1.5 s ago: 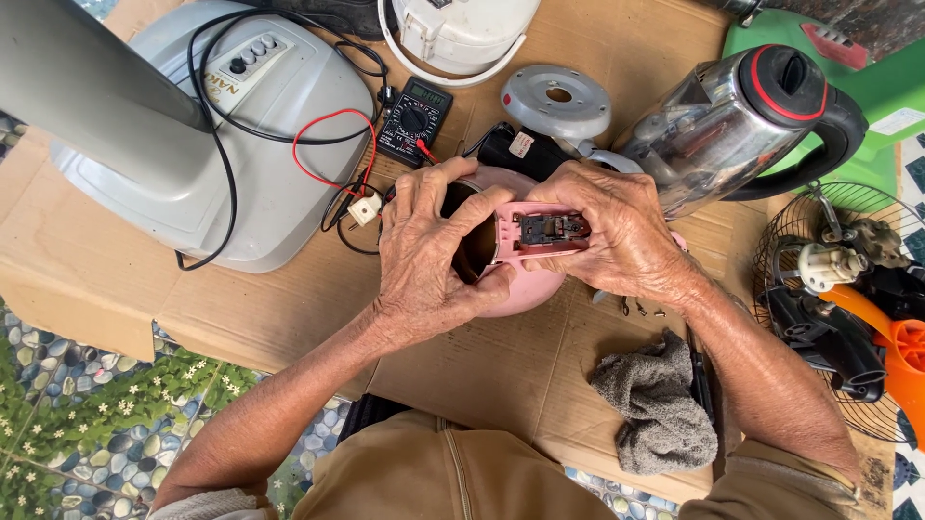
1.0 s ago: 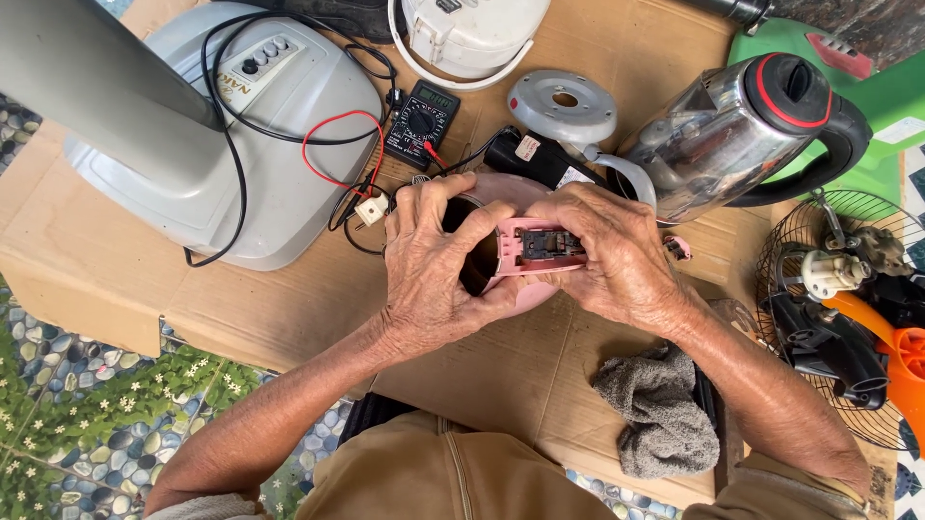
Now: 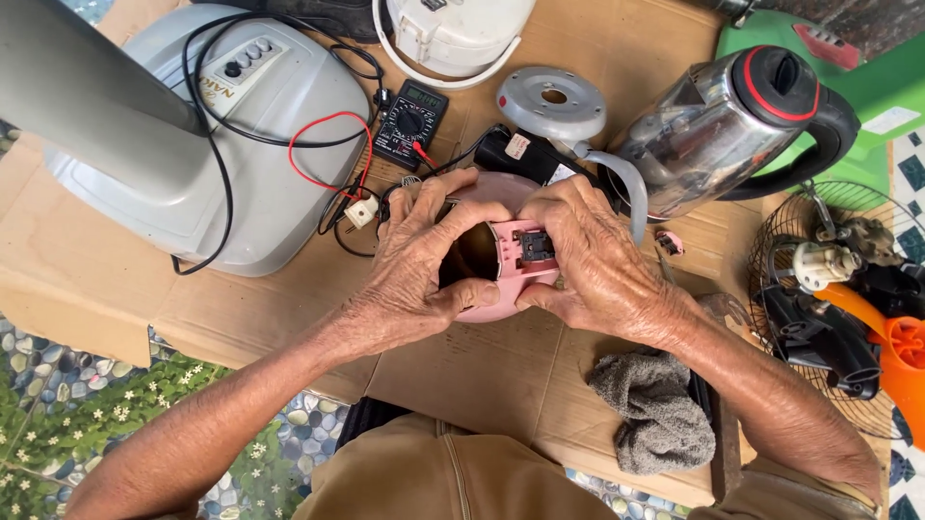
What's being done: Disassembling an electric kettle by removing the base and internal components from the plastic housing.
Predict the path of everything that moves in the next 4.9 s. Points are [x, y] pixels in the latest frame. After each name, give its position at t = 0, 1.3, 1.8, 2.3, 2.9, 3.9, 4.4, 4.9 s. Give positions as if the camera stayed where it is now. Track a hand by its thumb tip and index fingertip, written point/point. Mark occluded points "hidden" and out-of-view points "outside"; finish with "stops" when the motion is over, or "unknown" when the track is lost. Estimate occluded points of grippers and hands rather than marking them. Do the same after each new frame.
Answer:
pink electric kettle body: [494, 248] [478, 244] [539, 249] [580, 243] [588, 255] [596, 252] stops
left hand: [481, 297]/[506, 221] [443, 289]/[443, 221] [462, 333]/[443, 270] [520, 323]/[501, 259] [489, 318]/[478, 260] [566, 334]/[575, 213] [571, 341]/[578, 228] [566, 347]/[540, 193]
right hand: [520, 292]/[526, 221] [533, 274]/[519, 240] [582, 278]/[611, 192] [581, 289]/[603, 204] [532, 317]/[545, 249] [524, 336]/[571, 249] [551, 341]/[583, 279] [542, 330]/[592, 278]

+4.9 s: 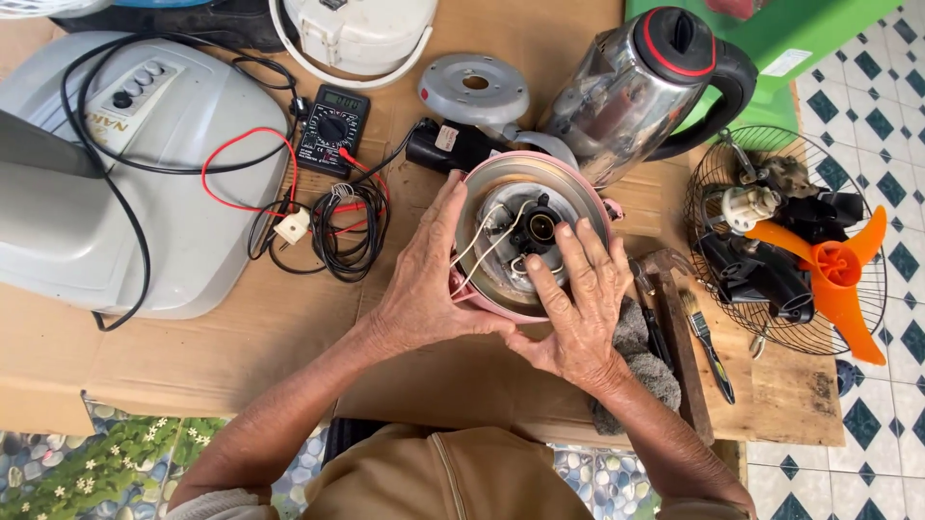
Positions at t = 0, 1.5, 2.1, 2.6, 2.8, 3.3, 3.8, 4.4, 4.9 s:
left hand: [517, 329]/[462, 182] [507, 312]/[454, 197] [506, 328]/[438, 175] [505, 328]/[438, 186] [505, 327]/[435, 181] [463, 299]/[431, 271] [457, 300]/[436, 267] [461, 291]/[438, 245] [463, 299]/[437, 248]
right hand: [492, 317]/[527, 257] [475, 338]/[438, 223] [537, 352]/[444, 221] [535, 326]/[445, 234] [539, 328]/[445, 232] [544, 330]/[445, 238] [538, 335]/[447, 232] [532, 332]/[444, 231] [532, 334]/[450, 218]

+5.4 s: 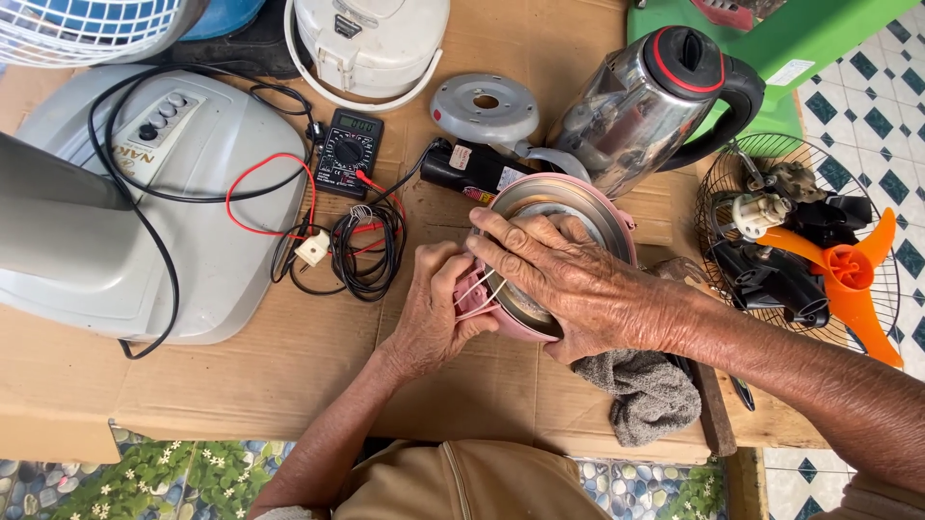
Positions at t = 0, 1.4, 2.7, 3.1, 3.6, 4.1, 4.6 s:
left hand: [491, 328]/[469, 257] [515, 323]/[511, 276] [513, 317]/[500, 283] [533, 327]/[496, 280] [538, 329]/[502, 285] stops
right hand: [550, 344]/[474, 241] [543, 339]/[462, 257] [589, 350]/[608, 188] [573, 343]/[608, 180] [571, 344]/[609, 177] [597, 354]/[620, 187] [651, 269]/[657, 248]

